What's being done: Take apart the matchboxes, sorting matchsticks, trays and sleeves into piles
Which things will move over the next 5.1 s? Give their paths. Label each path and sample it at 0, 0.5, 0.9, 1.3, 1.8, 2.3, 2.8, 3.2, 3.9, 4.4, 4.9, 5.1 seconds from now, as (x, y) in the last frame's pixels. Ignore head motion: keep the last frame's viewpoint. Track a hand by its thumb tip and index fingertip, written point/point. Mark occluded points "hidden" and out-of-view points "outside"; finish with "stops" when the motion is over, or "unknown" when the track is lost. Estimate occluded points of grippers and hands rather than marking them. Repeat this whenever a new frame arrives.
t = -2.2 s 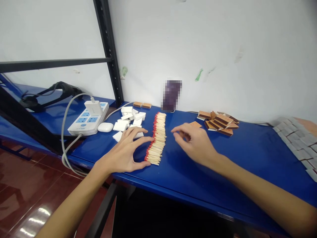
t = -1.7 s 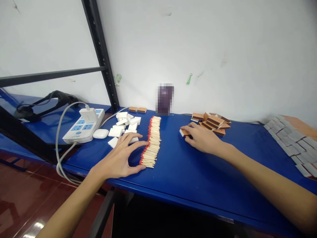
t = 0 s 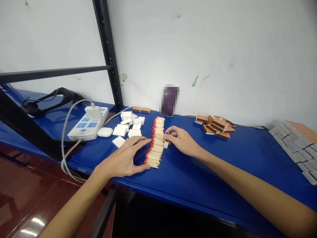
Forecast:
orange matchbox sleeve: (167, 141) (167, 141) (170, 146) (173, 141) (168, 151) (170, 150) (167, 146) (165, 144) (168, 147) (182, 144) (189, 141) (188, 141)
white matchbox tray: (166, 145) (166, 145) (169, 152) (172, 145) (167, 156) (168, 154) (166, 150) (164, 148) (169, 153) (181, 149) hidden hidden
left hand: (150, 167)/(153, 140) (150, 167)/(154, 141) (151, 168)/(153, 141) (151, 167)/(154, 143) (150, 167)/(154, 143) (152, 168)/(153, 143) (151, 169)/(152, 143) (150, 168)/(153, 142) (150, 168)/(158, 141) (154, 168)/(162, 139) (152, 169)/(161, 147) (151, 164)/(159, 147)
right hand: (164, 135)/(166, 136) (164, 136)/(167, 136) (166, 140)/(168, 141) (172, 136)/(173, 137) (165, 143)/(171, 146) (166, 141)/(171, 144) (165, 138)/(169, 140) (162, 137)/(165, 138) (176, 141)/(174, 139) (182, 149)/(180, 141) (188, 147)/(188, 137) (188, 147)/(187, 136)

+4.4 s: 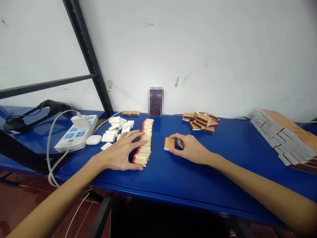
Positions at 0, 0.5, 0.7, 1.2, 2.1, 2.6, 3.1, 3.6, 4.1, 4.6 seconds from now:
orange matchbox sleeve: (169, 143) (175, 140) (174, 140) (171, 131) (160, 118) (166, 114) (164, 116) (161, 119) (169, 120) (197, 104)
white matchbox tray: (167, 149) hidden hidden hidden (157, 114) (156, 116) (156, 118) (155, 119) (158, 119) (159, 119)
left hand: (143, 170)/(149, 142) (140, 172)/(148, 150) (139, 167)/(146, 149) (162, 119)/(165, 117) (156, 120)/(160, 113) (162, 115)/(155, 121) (161, 115)/(161, 118) (155, 122)/(155, 119) (154, 122)/(157, 119) (156, 121)/(159, 117)
right hand: (169, 149)/(168, 141) (175, 146)/(174, 136) (175, 146)/(173, 136) (170, 137)/(171, 127) (162, 121)/(158, 113) (166, 119)/(163, 115) (164, 118)/(165, 117) (162, 122)/(161, 120) (172, 122)/(169, 120) (197, 107)/(199, 101)

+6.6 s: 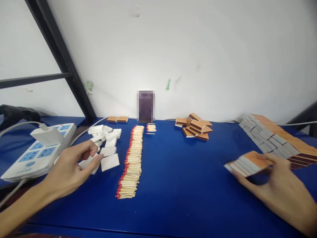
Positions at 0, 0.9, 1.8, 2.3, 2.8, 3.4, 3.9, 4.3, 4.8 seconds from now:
orange matchbox sleeve: (257, 160) (218, 133) (183, 143) (172, 137) (156, 124) (156, 128) (158, 124) (155, 127) (154, 127)
white matchbox tray: hidden hidden (180, 146) (168, 134) (153, 122) (152, 123) (152, 125) (150, 127) (149, 129)
orange matchbox sleeve: (250, 165) (215, 138) (222, 135) stops
orange matchbox: (243, 168) (213, 141) stops
small stack of orange matchboxes: (234, 169) (210, 144) stops
left hand: (102, 153)/(91, 159) (136, 131)/(137, 130) (154, 137)/(152, 130) (156, 128)/(157, 117) (149, 129)/(158, 121) (147, 130)/(152, 124) (155, 130)/(151, 128) (153, 127)/(146, 133) (150, 132)/(148, 131)
right hand: (229, 165)/(247, 151) (219, 139)/(215, 128) (188, 146)/(179, 139) (171, 139)/(172, 139) (158, 126)/(156, 124) (157, 129)/(155, 126) (157, 126)/(156, 123) (157, 125)/(156, 131) (156, 129)/(155, 124)

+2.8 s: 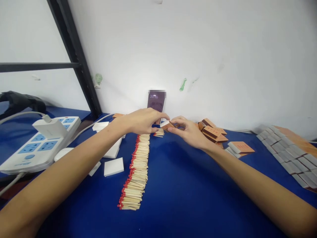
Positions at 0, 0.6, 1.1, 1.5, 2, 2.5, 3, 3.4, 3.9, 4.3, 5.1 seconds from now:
orange matchbox sleeve: (168, 126) (167, 130) (170, 127) (166, 129) (165, 129) (164, 134) (176, 135) (192, 122) (193, 126) stops
white matchbox tray: (164, 123) (162, 125) (161, 126) (159, 128) (158, 130) (155, 134) (159, 134) (159, 134) (160, 133) (160, 133) (159, 122)
orange matchbox sleeve: (242, 147) (242, 147) (242, 147) (242, 147) (242, 147) (242, 147) (242, 147) (242, 147) (242, 147) (242, 147) (238, 129)
white matchbox tray: (234, 147) (234, 147) (234, 147) (234, 147) (234, 147) (234, 147) (234, 147) (234, 147) (234, 147) (234, 147) (227, 126)
left hand: (159, 130)/(169, 122) (155, 131)/(161, 125) (165, 132)/(160, 129) (163, 129)/(154, 135) (159, 134)/(156, 133) (154, 139)/(154, 131) (154, 139)/(153, 132) (153, 138)/(154, 131) (154, 137)/(154, 130) (154, 137)/(154, 129) (153, 130)/(151, 122)
right hand: (168, 128)/(166, 126) (167, 131)/(164, 127) (168, 128)/(166, 125) (168, 127)/(165, 133) (165, 131)/(164, 126) (166, 139)/(165, 133) (182, 138)/(179, 135) (191, 125)/(191, 121) (242, 129)/(230, 120) (244, 139)/(235, 131) (228, 137)/(225, 125)

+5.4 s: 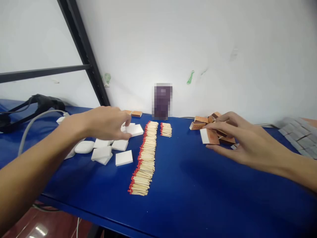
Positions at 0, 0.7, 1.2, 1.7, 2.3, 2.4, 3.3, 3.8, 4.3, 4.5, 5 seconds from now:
orange matchbox sleeve: (212, 136) (195, 141) (184, 142) (180, 146) (183, 143) (181, 141) (171, 133) (169, 134) (170, 134) (171, 134) (178, 135)
white matchbox tray: (204, 136) (188, 141) (177, 143) (171, 147) (172, 143) (170, 142) (162, 133) (162, 133) (163, 133) (163, 133) (166, 134)
left hand: (130, 136)/(125, 129) (127, 156)/(133, 133) unknown
right hand: (210, 144)/(203, 129) (195, 145)/(188, 136) (187, 144)/(178, 137) (183, 151)/(179, 146) (184, 145)/(182, 144) (182, 143)/(179, 142) (170, 135)/(169, 131) (172, 139)/(169, 131) (173, 139)/(170, 132) (174, 139)/(171, 132) (183, 140)/(177, 133)

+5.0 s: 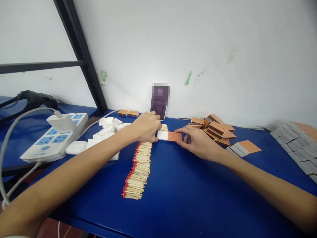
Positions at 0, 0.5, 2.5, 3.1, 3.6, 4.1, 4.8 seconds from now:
orange matchbox sleeve: (174, 136) (196, 121) (204, 121) stops
white matchbox tray: (162, 135) (162, 135) (106, 124) (107, 131) (107, 131) (107, 131) hidden
orange matchbox: (247, 147) hidden (230, 146) (202, 152) (203, 152) (202, 152) (186, 149)
white earbud case: (76, 147) (76, 147) (76, 147) (76, 147) (78, 144) (88, 134) (87, 134)
left hand: (157, 137)/(157, 131) (154, 136)/(156, 130) (96, 131)/(90, 128) (85, 141)/(84, 132) (78, 147)/(79, 143) (93, 134)/(79, 138) (140, 137)/(141, 136)
right hand: (179, 141)/(173, 134) (198, 126)/(197, 120) (231, 154)/(222, 144) (205, 157)/(192, 150) (206, 156)/(193, 149) (205, 158)/(193, 148) (188, 154)/(181, 147)

